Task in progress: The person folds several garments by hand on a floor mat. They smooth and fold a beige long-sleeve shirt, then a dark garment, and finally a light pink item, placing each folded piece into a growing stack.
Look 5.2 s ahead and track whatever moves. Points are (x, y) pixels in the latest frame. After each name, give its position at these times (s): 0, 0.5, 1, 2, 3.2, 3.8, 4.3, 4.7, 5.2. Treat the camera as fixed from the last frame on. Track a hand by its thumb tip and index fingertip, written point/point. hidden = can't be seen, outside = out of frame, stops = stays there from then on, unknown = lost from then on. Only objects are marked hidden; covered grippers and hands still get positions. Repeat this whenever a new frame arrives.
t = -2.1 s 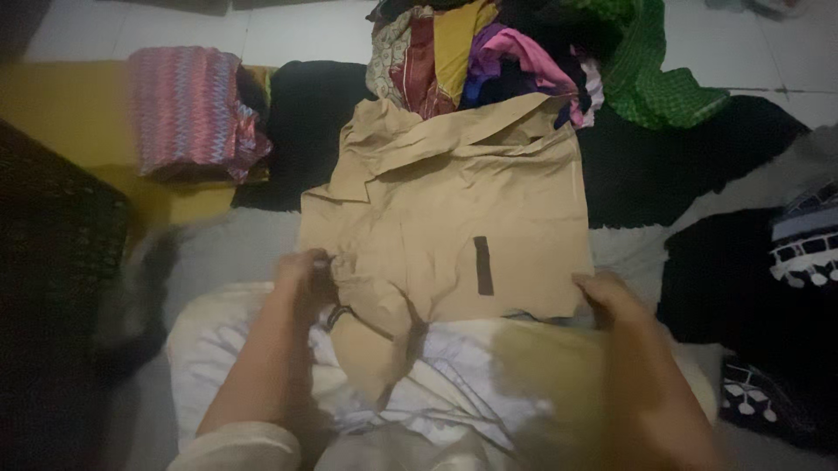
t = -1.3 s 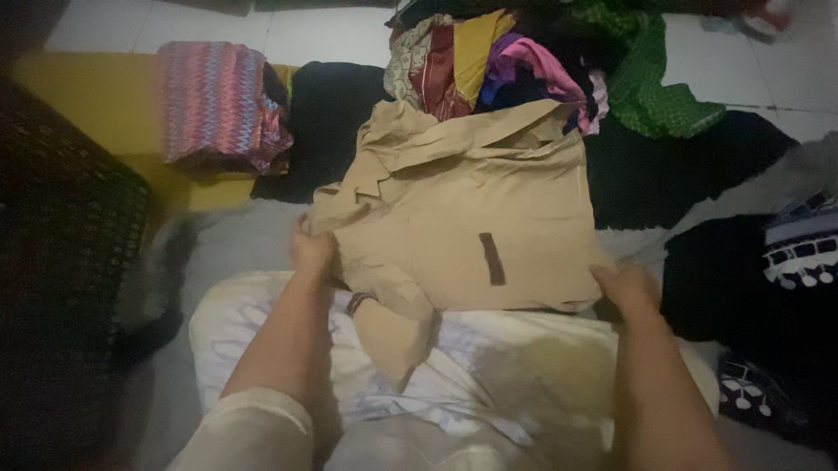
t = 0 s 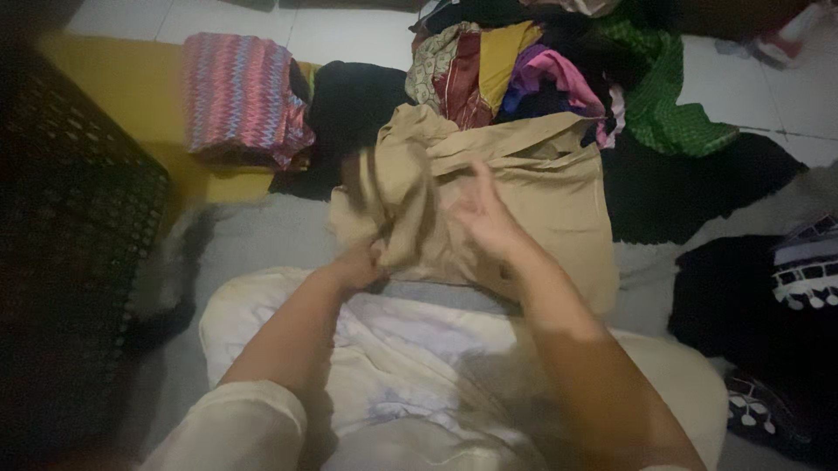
beige long-sleeve shirt: (484, 216) (480, 208) (479, 210) (485, 209) (460, 208) (452, 206) (460, 208) (460, 208) (469, 210)
left hand: (385, 278)/(381, 262) (385, 260)/(391, 236) (386, 251)/(368, 239) (357, 281)/(364, 270) (389, 257)/(380, 257) (388, 262)/(380, 258) (373, 242)/(373, 240) (423, 285)/(420, 246) (415, 294)/(415, 248)
right hand: (447, 215)/(462, 169) (545, 293)/(539, 277) (596, 254)/(607, 255) (609, 245)/(613, 255) (398, 122)/(402, 107) (487, 63)/(492, 70) (440, 103)/(430, 87) (418, 121)/(420, 111) (542, 247)/(538, 235)

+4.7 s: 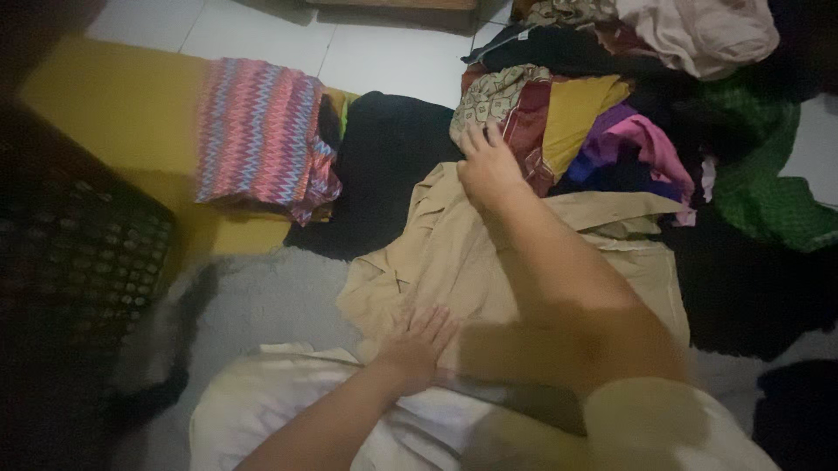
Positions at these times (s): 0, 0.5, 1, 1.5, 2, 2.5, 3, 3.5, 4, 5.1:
beige long-sleeve shirt: (504, 285) (514, 288) (510, 292) (526, 287) (524, 285) (513, 281) (525, 296) (520, 305) (520, 306) (522, 294)
left hand: (452, 374)/(451, 321) (442, 383)/(445, 324) (377, 358)/(375, 334) (368, 357)/(363, 348) (423, 333)/(423, 317) (421, 286)/(419, 265) (353, 307)/(374, 292) (396, 240)/(390, 225) (433, 172)/(433, 193) (420, 230)/(412, 205)
right hand: (465, 176)/(468, 164) (601, 347)/(596, 329) (603, 376)/(595, 350) (570, 329)/(611, 318) (566, 323)/(584, 307) (628, 201)/(632, 185) (700, 332)/(695, 322) (687, 285)/(693, 285) (669, 282)/(668, 283) (666, 263)/(666, 252)

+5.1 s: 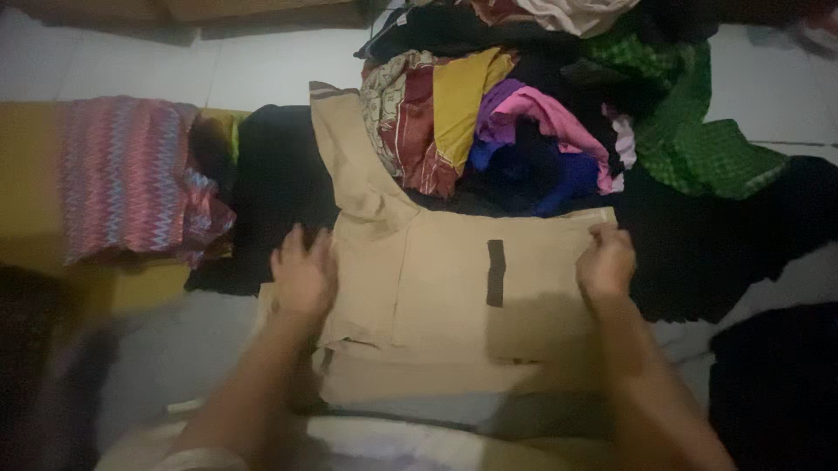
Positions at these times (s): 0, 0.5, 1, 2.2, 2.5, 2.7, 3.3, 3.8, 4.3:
beige long-sleeve shirt: (452, 298) (444, 301) (449, 302) (444, 326) (443, 317) (444, 311) (443, 315) (442, 317) (448, 325)
left hand: (334, 252)/(322, 227) (331, 261)/(325, 262) (297, 264)/(287, 262) (378, 351)/(394, 334) (317, 300)/(315, 271) (310, 279)/(299, 261) (286, 301)/(271, 292) (312, 322)/(316, 312) (318, 317)/(323, 286)
right hand: (595, 241)/(595, 230) (480, 280)/(503, 247) (381, 323)/(386, 278) (400, 313)/(403, 291) (441, 320)/(423, 328) (417, 359)/(424, 334) (437, 344)/(443, 334) (429, 350)/(426, 340) (433, 407)/(428, 406)

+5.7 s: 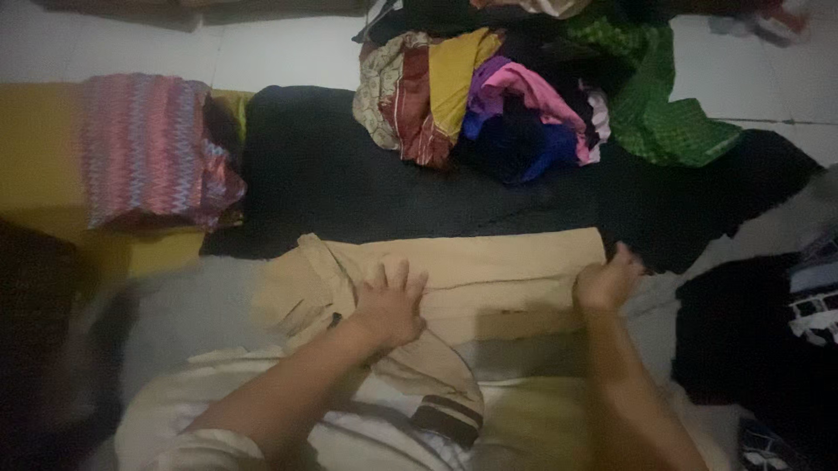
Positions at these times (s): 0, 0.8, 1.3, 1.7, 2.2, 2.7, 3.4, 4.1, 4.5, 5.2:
beige long-sleeve shirt: (452, 288) (446, 295) (445, 290) (443, 291) (426, 292) (441, 286) stops
left hand: (419, 318)/(420, 274) (420, 273)/(405, 239) (353, 283)/(344, 248) (345, 329)/(360, 285) (367, 322)/(370, 322) (358, 289)/(355, 281) (341, 306)/(338, 284) (381, 307)/(369, 260) (355, 291)/(347, 264) (302, 273)/(283, 267)
right hand: (598, 261)/(619, 242) (543, 263)/(572, 233) (493, 267)/(505, 231) (463, 315)/(476, 286) (478, 243)/(458, 222) (404, 274)/(417, 274) (428, 279)/(429, 264) (501, 265)/(531, 241) (572, 257)/(605, 240) (343, 354)/(336, 308)

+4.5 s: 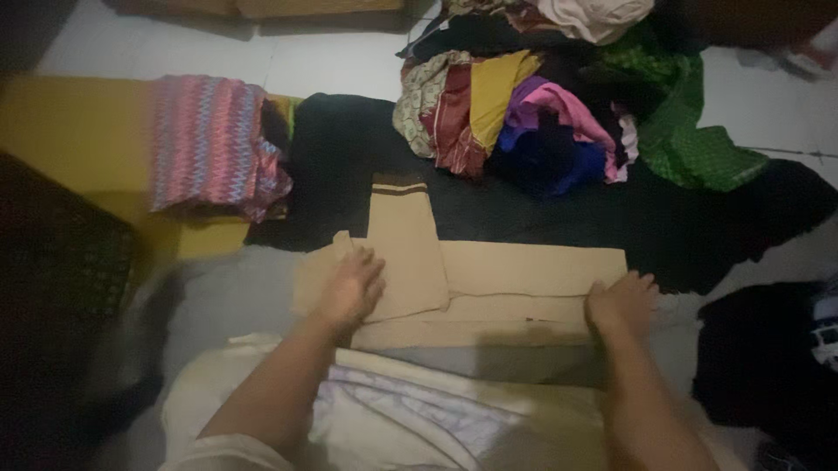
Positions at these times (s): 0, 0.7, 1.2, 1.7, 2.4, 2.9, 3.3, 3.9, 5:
beige long-sleeve shirt: (461, 288) (462, 289) (402, 311) (507, 298) (490, 299) (512, 275) (503, 291) (511, 283) (483, 273)
left hand: (383, 284)/(378, 257) (333, 263)/(314, 256) (248, 239)/(262, 238) (541, 244)/(539, 241) (454, 267)/(442, 257) (444, 307)/(432, 299) (411, 291)/(399, 290) (476, 302)/(482, 282) (459, 298)/(453, 282)
right hand: (597, 270)/(631, 256) (367, 344)/(363, 299) (334, 361)/(316, 306) (518, 305)/(516, 288) (524, 328)/(536, 316) (557, 240)/(561, 229) (480, 293)/(503, 258) (546, 263)/(550, 249) (513, 298)/(517, 293)

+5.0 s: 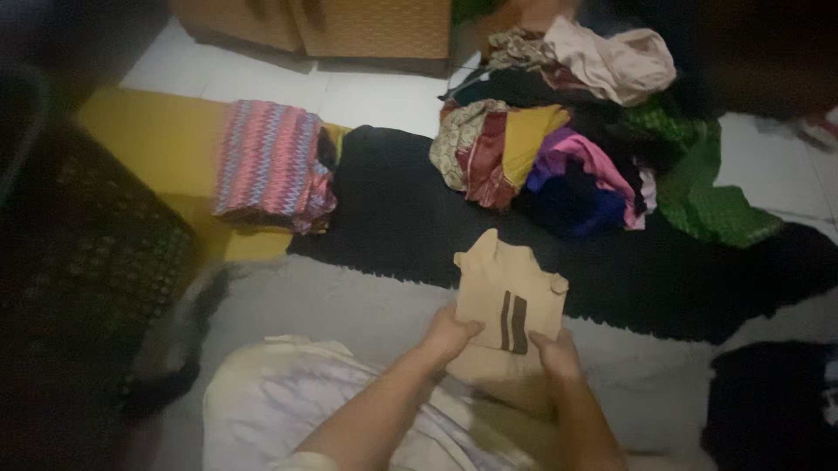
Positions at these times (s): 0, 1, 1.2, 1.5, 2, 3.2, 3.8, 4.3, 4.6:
beige long-sleeve shirt: (508, 304) (256, 131) (253, 132) (256, 142) (269, 150) stops
black garment: hidden hidden hidden hidden (662, 29) (587, 220) (592, 329) (567, 327) (605, 361)
small gray garment: hidden hidden hidden hidden hidden (510, 227) (527, 279) (487, 261) (498, 255)
left hand: (481, 326)/(475, 311) (250, 141)/(215, 116) (298, 150)/(279, 126) (300, 159)/(278, 130) (430, 256)/(420, 218) (485, 323)/(465, 278) (517, 395)/(512, 342) (443, 249)/(450, 249) (491, 282)/(481, 228)
right hand: (532, 332)/(535, 328) (307, 162)/(314, 120) (305, 159)/(306, 125) (313, 188)/(314, 160) (514, 247)/(529, 226) (513, 292)/(536, 301) (572, 355)/(560, 350) (631, 305)/(625, 281) (662, 310)/(652, 284)

